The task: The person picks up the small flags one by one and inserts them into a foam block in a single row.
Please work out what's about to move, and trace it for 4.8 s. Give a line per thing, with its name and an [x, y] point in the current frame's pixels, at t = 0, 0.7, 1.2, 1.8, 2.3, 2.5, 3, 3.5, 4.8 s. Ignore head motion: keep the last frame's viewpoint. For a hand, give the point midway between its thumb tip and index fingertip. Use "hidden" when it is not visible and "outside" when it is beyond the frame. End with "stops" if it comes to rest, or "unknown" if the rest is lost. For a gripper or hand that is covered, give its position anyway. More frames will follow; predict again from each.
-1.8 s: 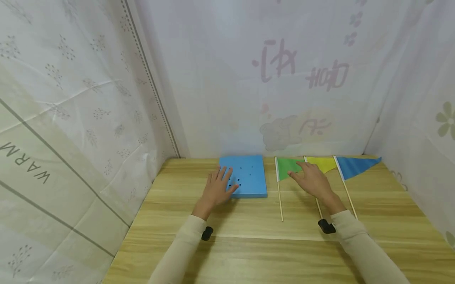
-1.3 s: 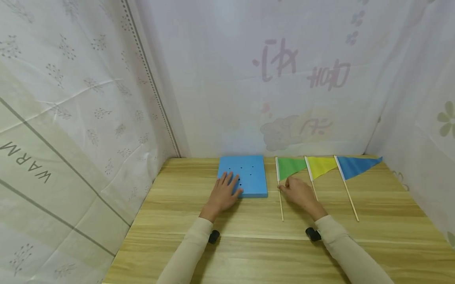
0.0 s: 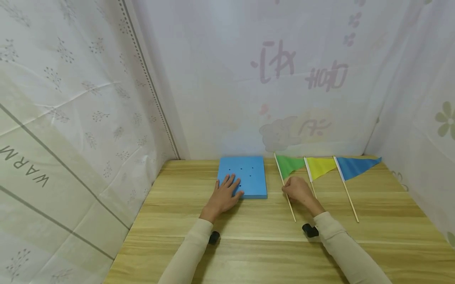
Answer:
green pennant flag: [285, 172] [281, 162] [279, 154] [272, 143] [259, 135] [255, 133] [242, 129] [233, 127] [226, 137]
right hand: [282, 192] [279, 181] [275, 175] [267, 165] [256, 157] [250, 154] [237, 148] [227, 145] [219, 152]

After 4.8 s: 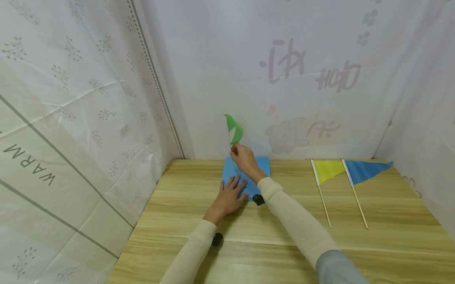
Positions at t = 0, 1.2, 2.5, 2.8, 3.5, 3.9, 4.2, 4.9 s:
yellow pennant flag: [322, 176] [322, 176] [322, 175] [321, 175] [320, 169] [315, 159] [313, 151] [299, 138]
right hand: [224, 153] [264, 152] [321, 196] [321, 197] [316, 188] [311, 179] [307, 174] [291, 161]

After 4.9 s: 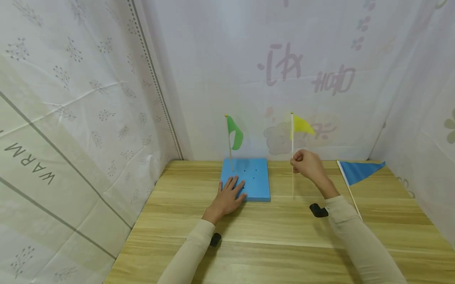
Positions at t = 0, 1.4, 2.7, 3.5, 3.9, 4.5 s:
yellow pennant flag: [296, 139] [262, 127] [245, 135] stops
right hand: [288, 161] [253, 148] [237, 152] [239, 152] [251, 151] [285, 154]

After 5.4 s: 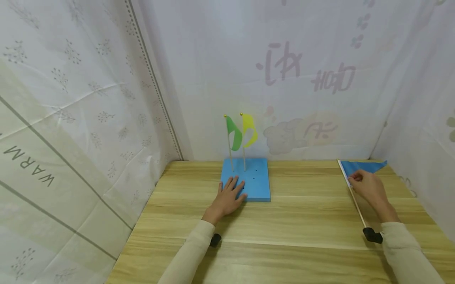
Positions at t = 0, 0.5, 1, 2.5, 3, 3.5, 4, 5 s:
blue pennant flag: [351, 171] [354, 176] [353, 176] [349, 169] [343, 158] [340, 147] [332, 138] [305, 132]
right hand: [346, 179] [350, 194] [350, 199] [343, 189] [335, 180] [328, 171] [320, 164] [295, 151]

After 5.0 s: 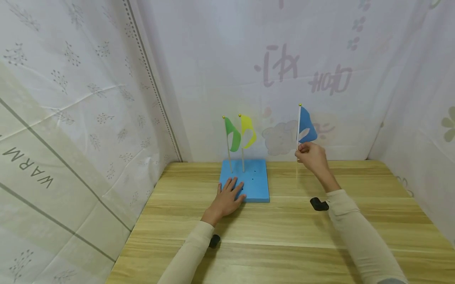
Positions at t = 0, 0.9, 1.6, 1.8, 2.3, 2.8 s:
blue pennant flag: [302, 133] [280, 129] [260, 128] [259, 131] [258, 134] [259, 137]
right hand: [293, 152] [272, 146] [254, 146] [252, 146] [249, 149] [250, 153]

